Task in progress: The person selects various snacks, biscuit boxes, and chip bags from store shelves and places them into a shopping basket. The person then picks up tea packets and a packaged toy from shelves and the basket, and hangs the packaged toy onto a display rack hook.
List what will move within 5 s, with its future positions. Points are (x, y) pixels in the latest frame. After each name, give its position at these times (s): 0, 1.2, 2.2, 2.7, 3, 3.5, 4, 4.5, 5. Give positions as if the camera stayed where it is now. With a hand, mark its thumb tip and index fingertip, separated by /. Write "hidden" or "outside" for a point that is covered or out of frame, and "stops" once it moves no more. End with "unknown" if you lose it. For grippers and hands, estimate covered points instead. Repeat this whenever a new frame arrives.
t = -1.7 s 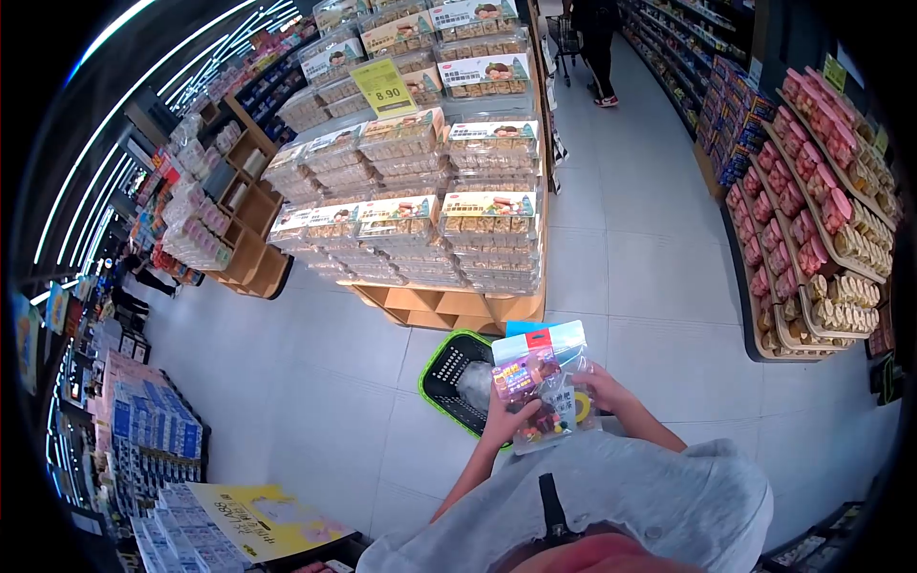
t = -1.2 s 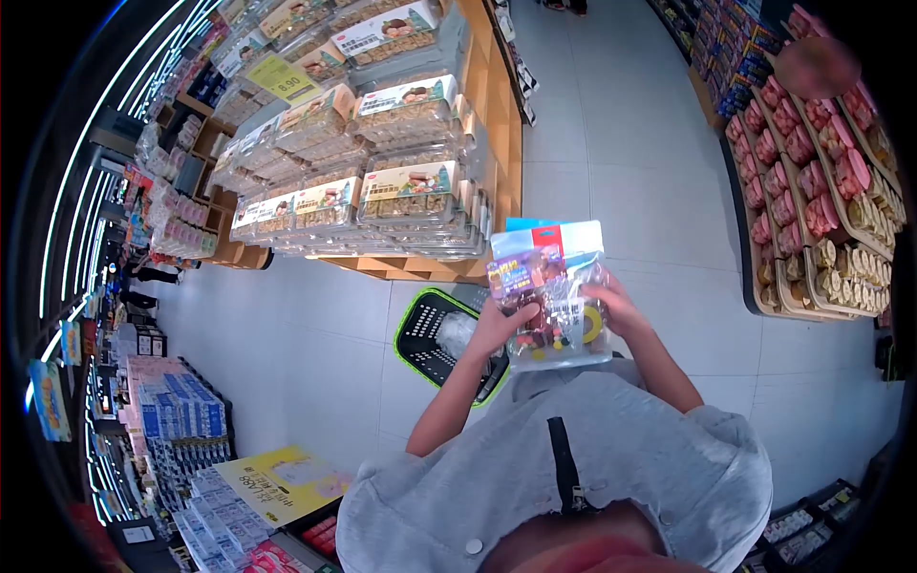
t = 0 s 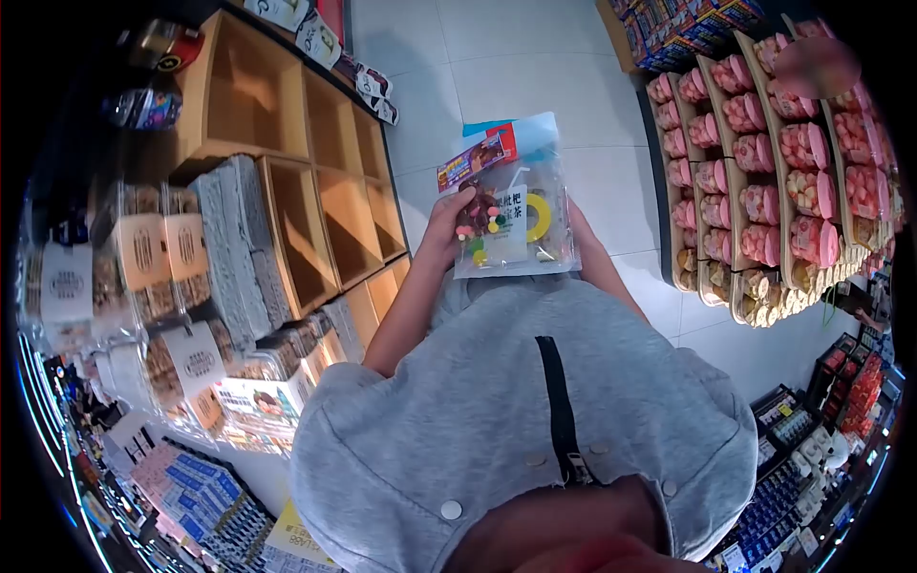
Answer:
clear herbal tea bag with red tab: (519, 201) outside outside outside outside outside outside hidden hidden
blue tea pouch: (483, 132) outside outside outside outside outside outside outside outside
packaged toy with purple header card: (481, 198) outside outside outside outside outside outside outside outside
left hand: (468, 190)/(482, 195) outside outside outside unknown
right hand: (553, 177)/(527, 183) outside unknown

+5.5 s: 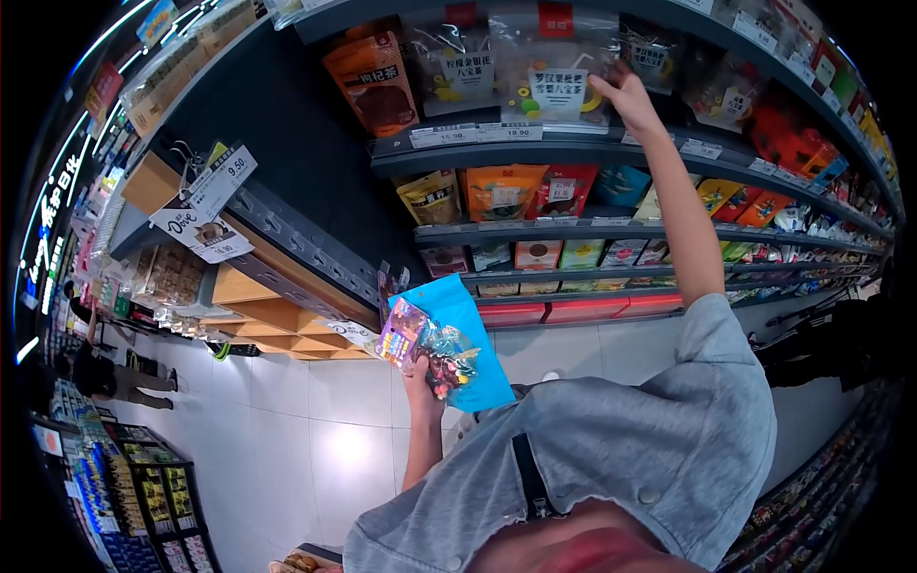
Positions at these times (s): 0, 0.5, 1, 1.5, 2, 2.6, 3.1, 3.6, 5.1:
clear herbal tea bag with red tab: (555, 72) (574, 60) hidden hidden hidden hidden hidden hidden (560, 70)
blue tea pouch: (456, 344) (481, 320) (508, 301) (553, 313) (632, 186) (622, 190) stops
packaged toy with purple header card: (427, 350) (451, 328) (484, 313) (530, 323) (494, 351) (449, 415) (467, 419) (488, 470) (375, 261)
left hand: (424, 358)/(425, 349) (446, 335)/(451, 331) (486, 318)/(487, 317) (529, 328)/(526, 322) (493, 358)/(494, 352) (449, 422)/(453, 418) (476, 425)/(477, 421) (507, 473)/(508, 470) (316, 278)/(305, 265)
right hand: (591, 78)/(594, 61) (606, 61)/(613, 57) (644, 108)/(657, 93) (576, 333)/(562, 321) (637, 203)/(643, 192) (635, 196)/(655, 193) (530, 371)/(529, 362) (513, 470)/(505, 464) (360, 235)/(354, 231)

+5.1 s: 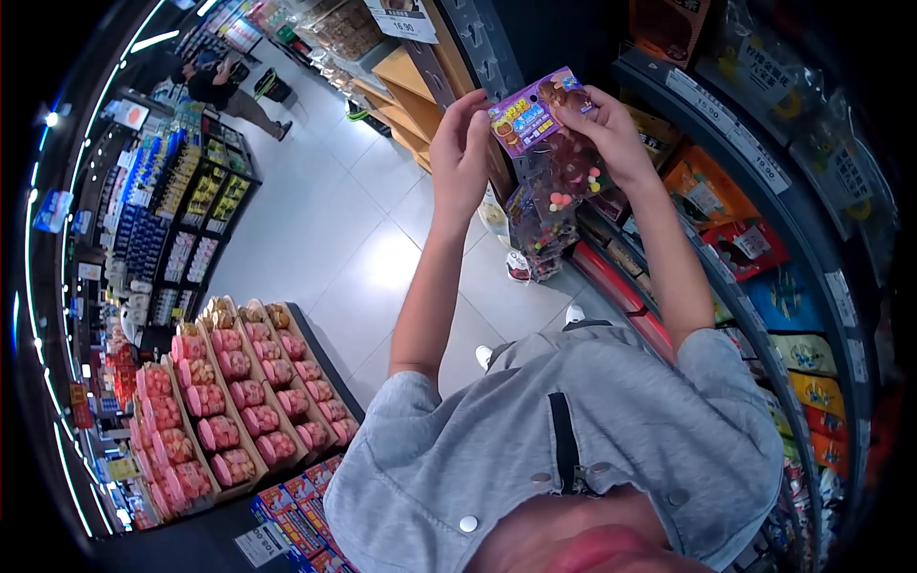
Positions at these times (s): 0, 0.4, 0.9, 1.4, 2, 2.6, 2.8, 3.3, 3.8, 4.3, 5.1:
packaged toy with purple header card: (555, 145) (539, 143) (531, 144) (533, 143) (531, 143) (585, 86) (583, 63) (577, 69) (596, 102) (519, 139) (519, 132)
left hand: (486, 113)/(483, 94) (487, 108)/(480, 94) (488, 112)/(478, 95) (494, 113)/(486, 95) (494, 112)/(492, 105) (491, 80)/(488, 69) (488, 78)/(486, 70) (482, 82)/(489, 83) (501, 77)/(501, 82) (514, 106)/(499, 83) (437, 105)/(479, 91)
right hand: (561, 110)/(556, 102) (539, 108)/(534, 102) (528, 107)/(523, 101) (525, 103)/(512, 101) (521, 108)/(511, 104) (581, 65)/(574, 52) (578, 46)/(568, 33) (579, 45)/(576, 34) (605, 64)/(597, 57) (532, 86)/(519, 91) (524, 89)/(514, 83)

